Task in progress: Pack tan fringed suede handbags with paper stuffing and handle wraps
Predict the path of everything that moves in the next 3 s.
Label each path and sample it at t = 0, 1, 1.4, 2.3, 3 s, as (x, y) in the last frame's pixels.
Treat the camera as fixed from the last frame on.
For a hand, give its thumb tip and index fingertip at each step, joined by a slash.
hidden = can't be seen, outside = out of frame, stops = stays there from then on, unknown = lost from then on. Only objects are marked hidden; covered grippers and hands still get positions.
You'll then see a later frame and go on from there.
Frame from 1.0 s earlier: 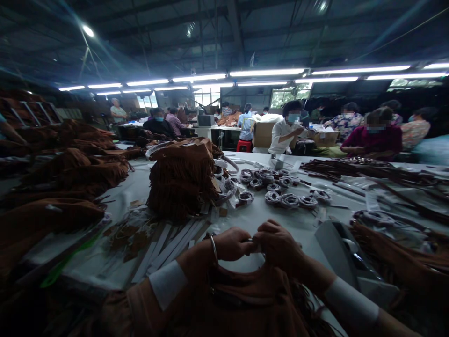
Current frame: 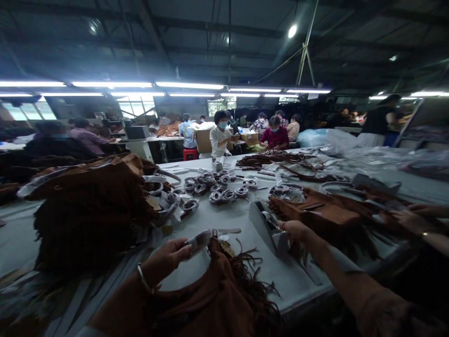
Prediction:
tan fringed suede handbag: (214, 298) (184, 327) (189, 327) (209, 291) (182, 318)
right hand: (277, 224)/(281, 231) (193, 248)/(196, 256) (189, 246)/(196, 256) unknown

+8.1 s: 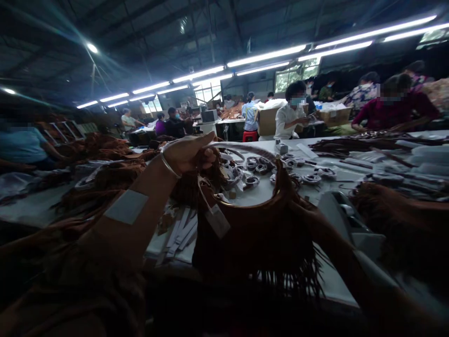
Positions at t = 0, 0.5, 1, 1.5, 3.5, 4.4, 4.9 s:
tan fringed suede handbag: (253, 239) (233, 227) (263, 268) (266, 261) (255, 245) (269, 252) (265, 254)
coiled strap wrapped in white paper: hidden hidden hidden (251, 180) (251, 180) (272, 197) (262, 207)
left hand: (204, 128)/(206, 142) (235, 89)/(242, 91) unknown
right hand: (288, 201)/(281, 196) (271, 229)/(270, 193) (303, 258)/(290, 252) (302, 240)/(296, 236) (253, 184)/(253, 182) (279, 195)/(276, 190) (273, 201)/(273, 194)

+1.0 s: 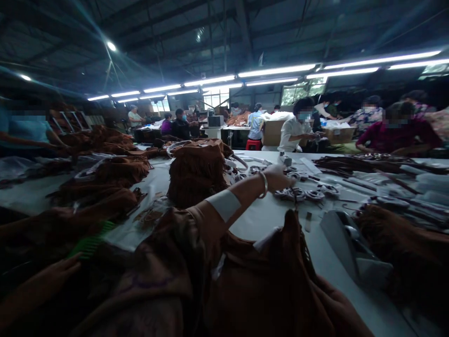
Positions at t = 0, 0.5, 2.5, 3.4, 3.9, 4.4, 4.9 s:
tan fringed suede handbag: (263, 286) (265, 278) (253, 258) (268, 268) (265, 270) (268, 266) (281, 264)
coiled strap wrapped in white paper: hidden (253, 189) (253, 189) (275, 209) (265, 219) stops
right hand: (307, 280)/(293, 271) (305, 259)/(298, 254) (256, 193)/(255, 191) (283, 208)/(280, 202) (277, 214)/(277, 207) (276, 212)/(272, 212) (305, 219)/(304, 218)

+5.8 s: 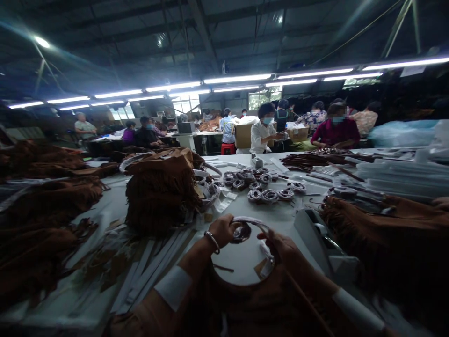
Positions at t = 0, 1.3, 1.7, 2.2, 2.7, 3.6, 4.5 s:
tan fringed suede handbag: (251, 301) (243, 312) (245, 315) (252, 313) (249, 320) (250, 327) (252, 324)
coiled strap wrapped in white paper: (239, 231) (243, 237) (243, 239) hidden hidden hidden hidden
left hand: (239, 224)/(235, 228) (240, 226)/(241, 231) (241, 223)/(242, 233) (245, 237)/(245, 246) (250, 251)/(243, 261) (253, 264)/(247, 268) (255, 266)/(249, 275)
right hand: (265, 232)/(259, 239) (247, 234)/(241, 235) (242, 253)/(243, 238) (246, 236)/(245, 238) (246, 248)/(251, 253) (246, 257)/(250, 263) (257, 261)/(251, 262)

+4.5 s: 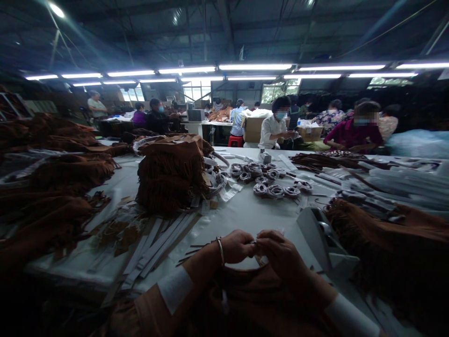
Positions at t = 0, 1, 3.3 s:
tan fringed suede handbag: (253, 298) (253, 304) (275, 300)
left hand: (259, 250)/(252, 258) (261, 255)/(251, 261) (257, 237)/(253, 242)
right hand: (262, 246)/(256, 246) (258, 245)/(263, 258) (362, 273)/(359, 281)

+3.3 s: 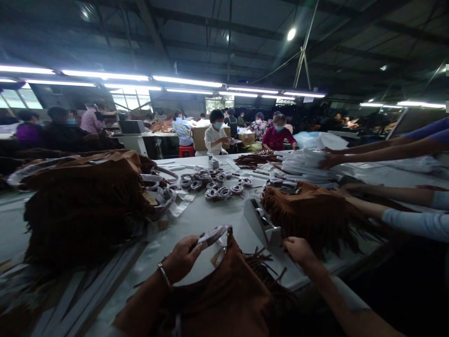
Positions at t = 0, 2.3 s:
tan fringed suede handbag: (224, 300) (206, 314)
left hand: (203, 246)/(202, 252) (202, 237)/(196, 230)
right hand: (282, 241)/(282, 247) (211, 242)/(211, 242)

